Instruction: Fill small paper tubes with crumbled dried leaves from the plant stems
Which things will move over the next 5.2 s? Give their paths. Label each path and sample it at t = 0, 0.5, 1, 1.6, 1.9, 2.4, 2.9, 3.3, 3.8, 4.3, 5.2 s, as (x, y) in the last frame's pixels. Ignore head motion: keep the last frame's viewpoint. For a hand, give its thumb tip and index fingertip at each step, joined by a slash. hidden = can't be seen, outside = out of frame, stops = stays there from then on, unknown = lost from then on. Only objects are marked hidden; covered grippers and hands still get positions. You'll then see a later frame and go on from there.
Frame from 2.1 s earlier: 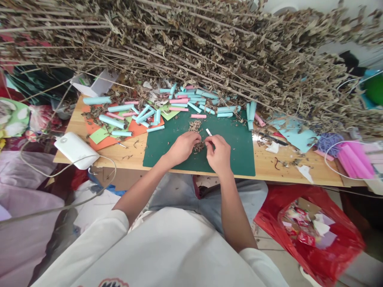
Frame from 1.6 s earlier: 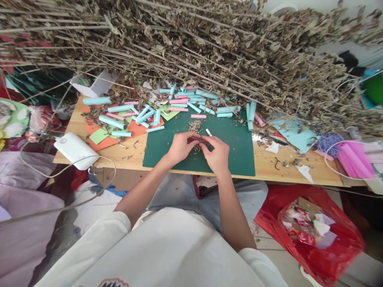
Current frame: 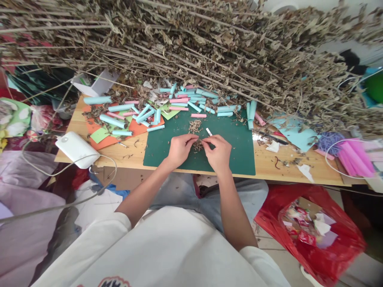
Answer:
left hand: (195, 139)/(199, 139) (191, 135)/(195, 135) (186, 135)/(190, 135) (197, 131)/(198, 119) (198, 126)/(201, 122) (199, 126)/(200, 123) (202, 130)/(201, 125) (201, 131)/(200, 128) (203, 130)/(200, 127) (201, 132)/(201, 127) (200, 134)/(201, 132)
right hand: (205, 141)/(202, 143) (202, 128)/(200, 126) (200, 121)/(195, 121) (200, 123)/(202, 119) (199, 124)/(200, 121) (201, 123)/(201, 122) (202, 126)/(203, 125) (199, 131)/(199, 126) (202, 127)/(202, 126) (204, 127)/(202, 125) (201, 132)/(202, 130)

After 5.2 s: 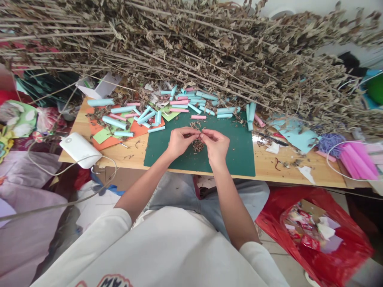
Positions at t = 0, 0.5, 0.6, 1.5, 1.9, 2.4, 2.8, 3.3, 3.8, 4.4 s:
right hand: (201, 133)/(202, 131) (201, 137)/(198, 132) (201, 139)/(197, 135) (203, 138)/(201, 132) (203, 140)/(198, 136) (206, 137)/(202, 138) (202, 140)/(201, 135) (203, 140)/(199, 139) (204, 137)/(204, 133) (203, 138)/(201, 139)

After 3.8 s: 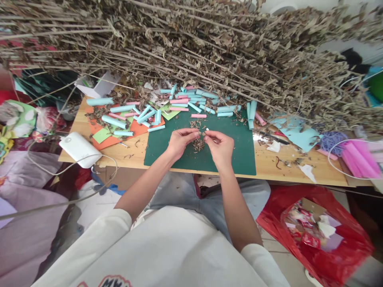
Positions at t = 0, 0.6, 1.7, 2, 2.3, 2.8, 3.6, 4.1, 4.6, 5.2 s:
left hand: (199, 134)/(197, 130) (203, 137)/(202, 134) (200, 135)/(199, 132) (200, 136)/(199, 132) (202, 139)/(202, 137) (201, 138)/(200, 135) (200, 136)/(196, 135) (201, 138)/(200, 134) (199, 139)/(200, 138) (198, 134)/(197, 132)
right hand: (204, 136)/(204, 132) (203, 138)/(200, 138) (204, 135)/(203, 136) (201, 139)/(200, 134) (203, 140)/(199, 139) (202, 140)/(199, 134) (200, 140)/(200, 136) stops

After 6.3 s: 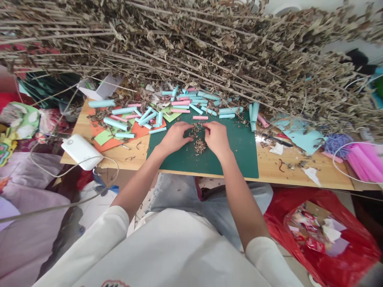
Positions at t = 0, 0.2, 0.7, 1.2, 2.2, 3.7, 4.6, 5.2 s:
left hand: (192, 138)/(195, 127) (192, 139)/(196, 131) (188, 141)/(191, 129) (195, 131)/(199, 122) (184, 126)/(190, 121) (204, 129)/(201, 130) (200, 140)/(201, 140) (203, 152)/(201, 127)
right hand: (208, 129)/(200, 125) (204, 128)/(197, 124) (200, 134)/(197, 134) (209, 129)/(201, 128) (201, 129)/(196, 123) (202, 131)/(201, 129) (202, 148)/(201, 139) (216, 144)/(214, 137)

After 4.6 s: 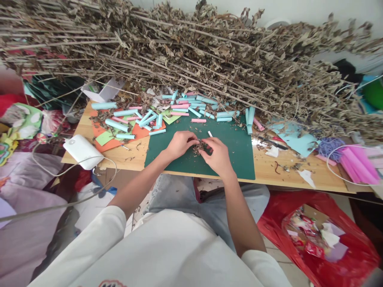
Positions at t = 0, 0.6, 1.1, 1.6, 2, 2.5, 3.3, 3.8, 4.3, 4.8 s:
crumbled dried leaves: (200, 147) (198, 145) (198, 138) (197, 137) (197, 137) (197, 136) (202, 136) (206, 137) (196, 137) hidden
left hand: (198, 141)/(199, 142) (201, 153)/(199, 129) (185, 142)/(184, 130) (182, 122)/(188, 116) (175, 111)/(187, 108) (177, 126)/(179, 119) (200, 137)/(206, 127) (199, 136)/(203, 131) (195, 123)/(208, 122) (189, 119)/(206, 112)
right hand: (200, 150)/(199, 140) (214, 146)/(212, 139) (210, 139)/(209, 133) (213, 123)/(203, 122) (209, 125)/(204, 124) (200, 137)/(196, 135) (202, 132)/(200, 129) (208, 131)/(206, 130) (193, 141)/(192, 134) (181, 130)/(183, 111)

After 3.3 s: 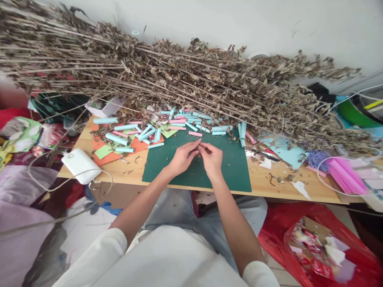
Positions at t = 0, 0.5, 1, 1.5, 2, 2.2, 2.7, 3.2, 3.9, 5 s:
left hand: (199, 150)/(204, 141) (198, 149)/(202, 144) (193, 137)/(206, 136) (188, 134)/(204, 128) (196, 132)/(209, 127) (188, 129)/(206, 125) (180, 130)/(198, 119) (179, 129)/(191, 117) (179, 131)/(192, 119) (178, 132)/(196, 124)
right hand: (200, 146)/(198, 143) (206, 145)/(204, 143) (192, 154)/(190, 147) (181, 144)/(182, 126) (184, 139)/(187, 118) (180, 143)/(184, 119) (183, 138)/(188, 117) (190, 138)/(199, 116) (198, 139)/(205, 115) (176, 137)/(192, 111)

